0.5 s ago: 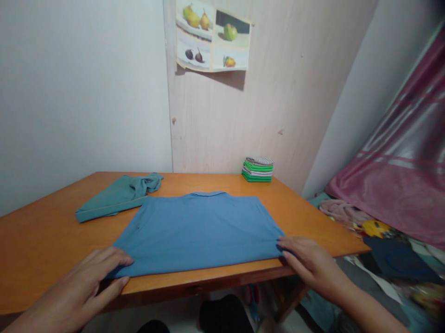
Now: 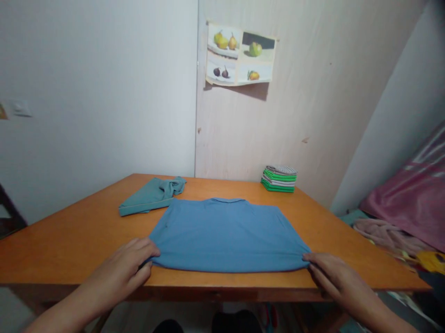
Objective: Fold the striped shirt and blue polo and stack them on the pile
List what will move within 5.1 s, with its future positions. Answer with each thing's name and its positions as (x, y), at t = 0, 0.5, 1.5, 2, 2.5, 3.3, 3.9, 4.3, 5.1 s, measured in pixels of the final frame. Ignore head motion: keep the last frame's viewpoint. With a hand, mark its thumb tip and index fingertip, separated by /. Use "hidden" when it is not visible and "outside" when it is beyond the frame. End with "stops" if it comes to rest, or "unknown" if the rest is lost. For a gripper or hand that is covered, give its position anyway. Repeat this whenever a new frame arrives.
blue polo shirt: (227, 236) (227, 238) (229, 236) (225, 238) (231, 240) (228, 226) (231, 212) stops
left hand: (152, 263)/(159, 261) (159, 258)/(163, 251) (210, 266)/(217, 244) (206, 285)/(212, 251) (160, 274)/(169, 263) (157, 235)/(159, 242) (181, 193)/(181, 194) (185, 197)/(184, 200) (187, 194)/(185, 195)
right hand: (312, 270)/(303, 260) (307, 268)/(301, 256) (261, 270)/(253, 246) (269, 287)/(263, 250) (315, 290)/(303, 269) (296, 236)/(294, 241) (273, 198)/(276, 204) (266, 199)/(270, 203) (268, 196)/(271, 200)

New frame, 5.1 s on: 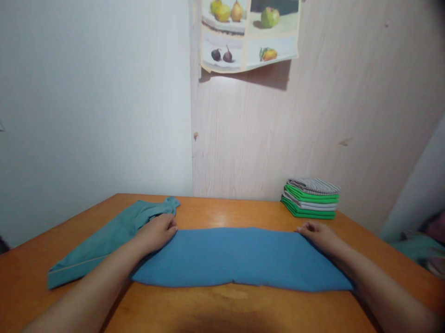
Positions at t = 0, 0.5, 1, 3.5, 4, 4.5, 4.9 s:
blue polo shirt: (240, 258) (237, 256) (238, 268) (247, 269) (247, 267) (260, 271) (273, 274)
left hand: (177, 228)/(175, 229) (201, 250)/(197, 234) (195, 271)/(191, 242) (157, 261)/(149, 257) (163, 262)/(156, 260) unknown
right hand: (297, 228)/(302, 233) (286, 249)/(286, 237) (300, 273)/(296, 248) (231, 290)/(231, 254) unknown

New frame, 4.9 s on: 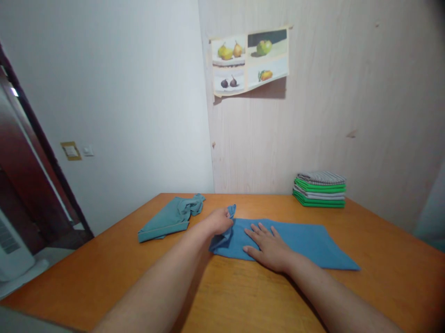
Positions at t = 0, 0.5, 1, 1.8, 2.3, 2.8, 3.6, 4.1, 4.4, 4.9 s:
blue polo shirt: (277, 242) (282, 244) (283, 242) (270, 240) (276, 242) (274, 239) (260, 240) (256, 239) (257, 239) (260, 241)
left hand: (229, 227)/(229, 227) (239, 229)/(236, 233) (232, 221)/(236, 222) (252, 243)/(246, 227) (254, 246)/(247, 226) (255, 246)/(248, 226) stops

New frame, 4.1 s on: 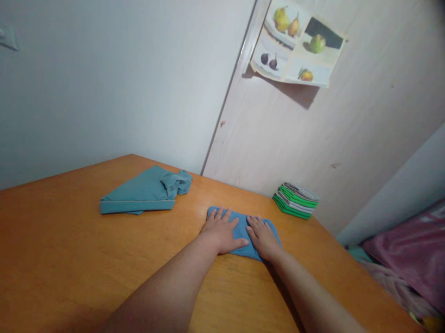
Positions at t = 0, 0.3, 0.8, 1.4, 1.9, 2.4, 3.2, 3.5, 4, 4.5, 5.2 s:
blue polo shirt: (243, 233) (243, 234) (246, 235) (247, 233) (230, 222) (235, 224) (239, 234) (239, 233) (242, 236) (239, 235) (243, 237)
left hand: (250, 243)/(239, 220) (249, 243)/(238, 220) (249, 243)/(237, 220) (254, 242)/(244, 227) unknown
right hand: (248, 228)/(248, 219) (247, 229)/(247, 219) (276, 233)/(280, 239) (274, 230)/(277, 230) (233, 227)/(229, 224) (216, 250)/(218, 242) (258, 257)/(255, 237) (262, 251)/(255, 236) (264, 251)/(259, 240) (256, 261)/(252, 243) (247, 270)/(249, 270)

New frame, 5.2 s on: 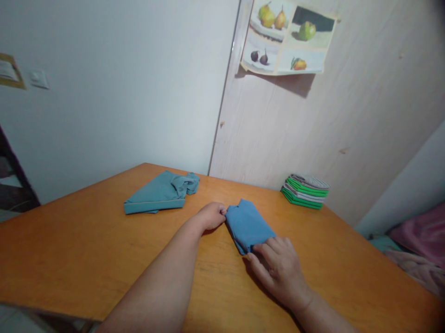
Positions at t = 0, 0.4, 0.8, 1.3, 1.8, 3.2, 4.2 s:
right hand: (253, 256)/(255, 256) (252, 251)/(253, 253) (253, 251)/(254, 260) (250, 253)/(251, 262) (279, 238)/(273, 237) (272, 238)/(270, 240) (271, 256)/(257, 230)

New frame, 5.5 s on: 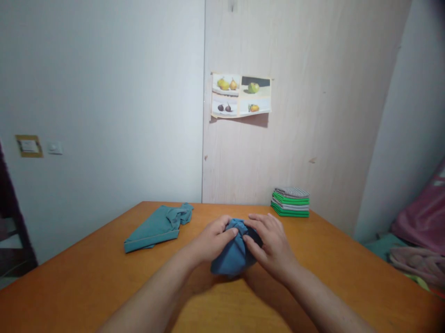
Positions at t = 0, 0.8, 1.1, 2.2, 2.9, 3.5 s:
blue polo shirt: (234, 250) (236, 270) (235, 276) (248, 280) (243, 284) (246, 265)
left hand: (239, 232)/(237, 233) (242, 229)/(242, 235) (247, 233)/(243, 244) (241, 235)/(243, 235) (240, 238)/(240, 239) (236, 222)/(238, 223)
right hand: (249, 239)/(245, 225) (253, 247)/(247, 243) (251, 250)/(247, 246) (268, 256)/(269, 254) (285, 307)/(274, 291) (278, 274)/(265, 237)

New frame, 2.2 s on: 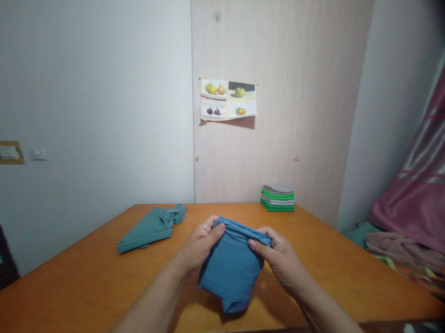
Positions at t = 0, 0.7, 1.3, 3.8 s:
blue polo shirt: (234, 265) (229, 268) (232, 253) (238, 273)
left hand: (227, 226)/(229, 227) (226, 229)/(227, 231) (223, 216)/(226, 217) (234, 265)/(231, 246)
right hand: (251, 243)/(253, 242) (263, 282)/(256, 271) (258, 256)/(250, 229) unknown

